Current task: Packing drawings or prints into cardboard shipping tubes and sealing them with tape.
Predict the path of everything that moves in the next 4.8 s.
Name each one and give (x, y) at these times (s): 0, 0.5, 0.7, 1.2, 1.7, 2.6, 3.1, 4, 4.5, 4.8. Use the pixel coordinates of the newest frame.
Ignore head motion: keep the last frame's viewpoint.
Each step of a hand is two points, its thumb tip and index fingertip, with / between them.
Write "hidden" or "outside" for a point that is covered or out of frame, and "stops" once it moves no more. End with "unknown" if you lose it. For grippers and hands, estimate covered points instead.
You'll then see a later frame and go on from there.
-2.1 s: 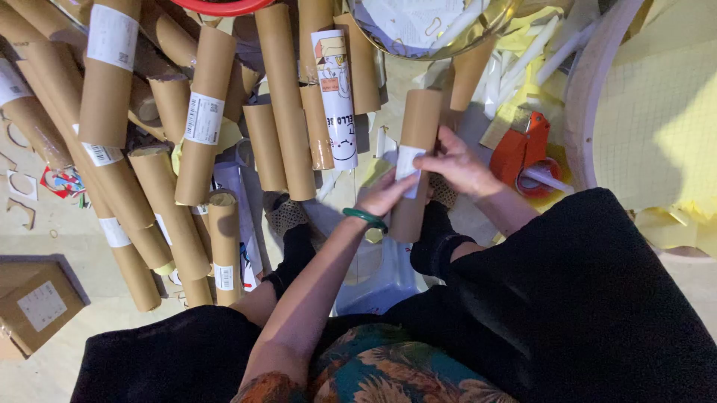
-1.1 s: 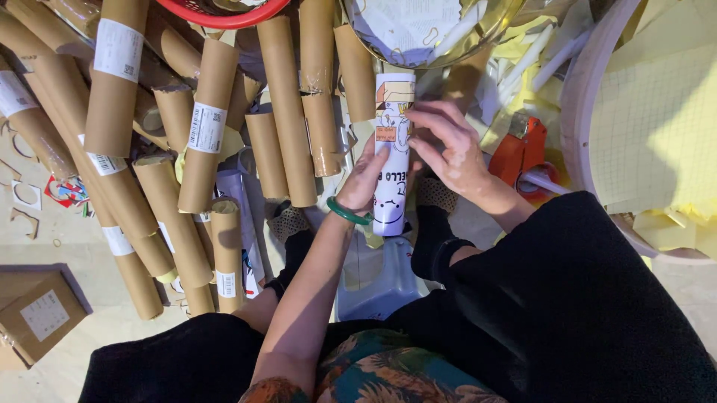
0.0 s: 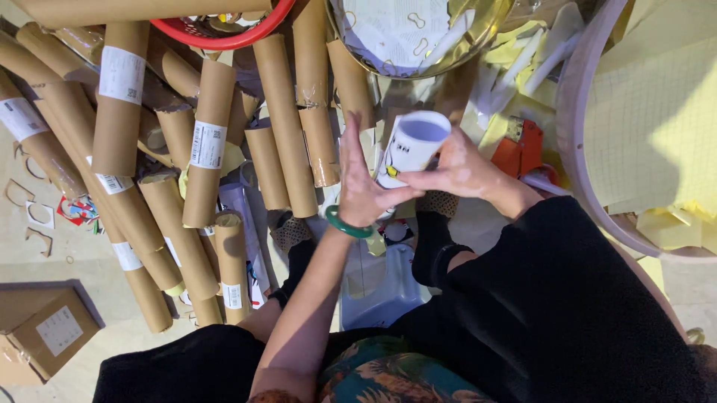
rolled white cartoon print: (410, 151) (325, 136) (331, 135) (330, 144) (334, 136) (375, 112) (446, 128) (224, 111) (517, 242) (484, 210)
left hand: (416, 183)/(350, 114) (300, 114)/(318, 110) (309, 117)/(324, 113) (319, 117)/(330, 125) (340, 119)/(340, 121) (376, 95)/(363, 82) (461, 126)/(444, 100) (240, 139)/(177, 38) (538, 249)/(529, 213) (508, 207)/(498, 187)
right hand: (406, 176)/(402, 124) (422, 159)/(408, 163) (409, 162)/(385, 155) (394, 202)/(398, 173) (419, 46)/(419, 6) (406, 119)/(399, 105) (596, 109)/(611, 78) outside (640, 238)/(657, 236) (468, 225)/(483, 206)

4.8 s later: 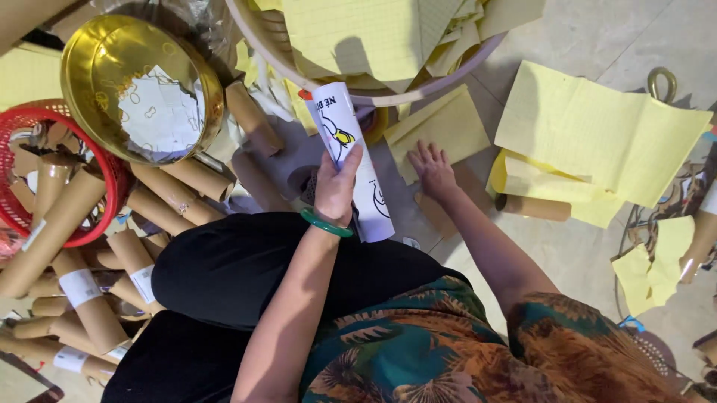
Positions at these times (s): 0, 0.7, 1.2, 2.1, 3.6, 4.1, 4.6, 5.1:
rolled white cartoon print: (353, 162) (358, 166) (365, 167) outside (231, 265) (220, 271) (218, 273) (213, 188)
large yellow grid paper sheet: (599, 132) (599, 132) (599, 132) (200, 241) (274, 257) (221, 267) (196, 271) (229, 267)
small folded yellow paper sheet: (437, 132) (425, 167) (418, 180) stops
left hand: (357, 148)/(351, 139) (366, 153)/(357, 139) (373, 155)/(365, 142) (42, 348)/outside (263, 258)/(209, 226) (249, 264)/(188, 231) (253, 267)/(191, 227) (226, 191)/(211, 179)
right hand: (415, 174)/(410, 151) (421, 126)/(419, 125) (448, 168)/(467, 153) (233, 383)/(181, 365) (330, 137)/(335, 135) (319, 115)/(313, 125) (238, 126)/(246, 116) (234, 132)/(242, 135)

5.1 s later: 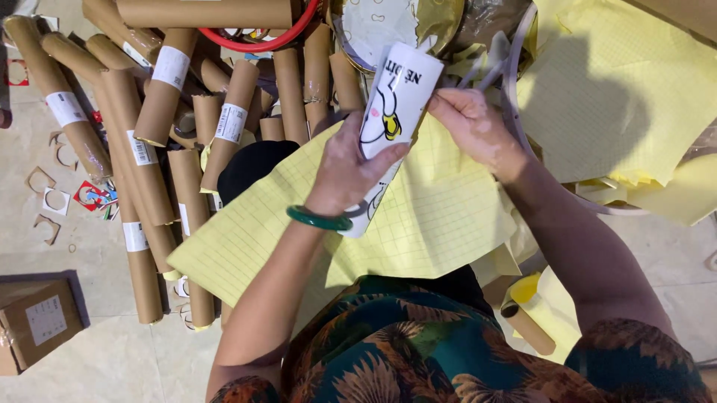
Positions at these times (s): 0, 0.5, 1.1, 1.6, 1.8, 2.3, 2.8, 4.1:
rolled white cartoon print: (387, 137) (380, 149) (392, 156) (359, 231) (364, 232) (357, 232) (341, 243) hidden
large yellow grid paper sheet: (358, 213) (321, 232) (318, 220) (322, 187) (321, 187) (311, 190) (301, 200) (283, 221)
left hand: (407, 151)/(380, 126) (394, 158)/(370, 139) (394, 191)/(349, 120) (377, 230)/(369, 190) (403, 263)/(377, 193) (371, 246)/(363, 191) (292, 285)/(287, 244) (312, 232)/(304, 216)
right hand: (424, 105)/(417, 109) (449, 142)/(455, 152) (409, 212)/(404, 192) (437, 164)/(427, 160) (434, 161)/(425, 157) (408, 244)/(402, 236) (397, 229)/(393, 218) (360, 117)/(376, 110)

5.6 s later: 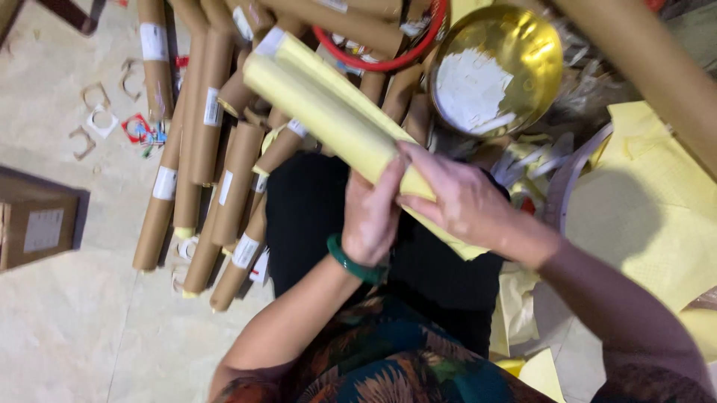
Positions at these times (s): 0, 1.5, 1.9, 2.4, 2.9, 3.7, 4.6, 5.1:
brown cardboard tube with white label: hidden (441, 219) (441, 219) (406, 231) (441, 217) (444, 235) (452, 197) (455, 195)
large yellow grid paper sheet: (364, 140) (386, 124) (373, 119) (332, 141) (337, 96) (381, 63) (431, 207) (444, 211)
left hand: (398, 164)/(401, 145) (372, 105)/(376, 105) (376, 112)/(379, 113) (331, 120)/(332, 124) (366, 101)/(362, 100) (426, 137)/(407, 107) (458, 213)/(450, 189) (455, 225)/(446, 191)
right hand: (404, 202)/(404, 141) (449, 170)/(465, 158) (448, 178)/(448, 169) (387, 258)/(375, 245) (420, 227)/(418, 181) (430, 234)/(412, 199) (433, 233)/(449, 172) (492, 194)/(500, 167)

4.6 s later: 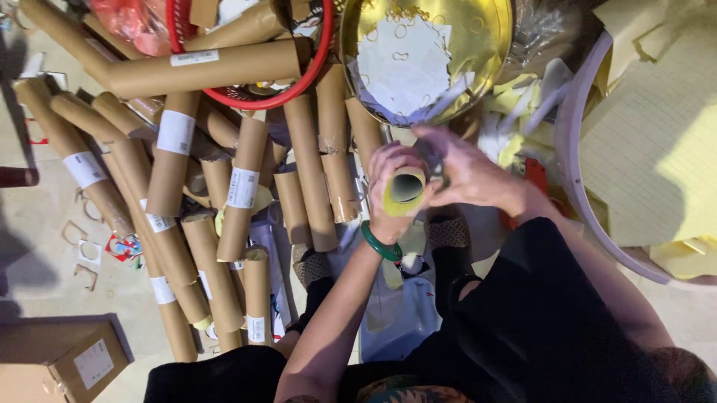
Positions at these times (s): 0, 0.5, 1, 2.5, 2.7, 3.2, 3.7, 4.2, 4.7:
brown cardboard tube with white label: (426, 166) (432, 155) (429, 181) (421, 186) (417, 185) (421, 180) (416, 184) (427, 193) (436, 219)
large yellow grid paper sheet: (404, 189) (427, 178) (432, 191) (419, 197) (416, 200) (414, 199) (419, 201) (441, 214) (449, 239)
orange tape dispenser: (536, 179) (536, 179) (536, 179) (536, 179) (536, 179) (522, 192) (478, 152) stops
left hand: (440, 180)/(418, 159) (446, 188)/(421, 153) (428, 200)/(435, 171) (416, 194)/(433, 179) (415, 180)/(424, 175) (404, 180)/(404, 165) (410, 185)/(407, 168) (422, 197)/(414, 165) (431, 225)/(438, 193)
right hand: (422, 212)/(414, 132) (468, 152)/(467, 108) (433, 180)/(438, 163) (429, 184)/(431, 177) (424, 188)/(422, 167) (486, 225)/(515, 188) (436, 188)/(449, 153) (435, 190)/(454, 145) (434, 185)/(450, 147)

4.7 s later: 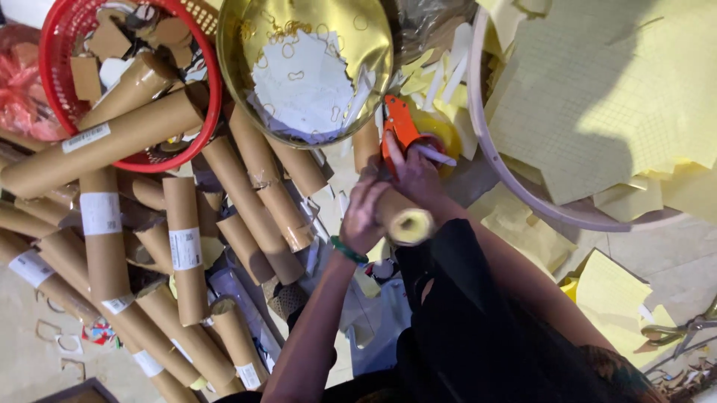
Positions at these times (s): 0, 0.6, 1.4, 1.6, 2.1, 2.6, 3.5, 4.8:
brown cardboard tube with white label: (394, 209) (360, 196) (351, 198) (340, 195) (346, 185) (343, 172) (326, 175) (397, 197)
large yellow grid paper sheet: (411, 226) (362, 211) (352, 217) (339, 212) (350, 195) (350, 169) (335, 177) hidden
orange tape dispenser: (410, 134) (408, 127) (417, 150) (420, 156) (411, 157) (413, 157) (398, 140) (405, 125)
long cardboard tube with barcode label: (101, 142) (101, 142) (101, 142) (101, 142) (101, 142) (101, 142) (101, 142) (191, 158)
left hand: (392, 215)/(388, 184) (373, 204)/(353, 175) (361, 198)/(342, 178) (356, 198)/(331, 177) (360, 191)/(330, 170) (365, 194)/(332, 146) (346, 193)/(311, 152) (224, 173)/(178, 140)
right hand: (389, 172)/(392, 131) (394, 167)/(406, 114) (436, 173)/(438, 129) (450, 187)/(444, 137) (450, 198)/(436, 137) (454, 194)/(441, 129) (445, 168)/(423, 106) (445, 150)/(432, 90)

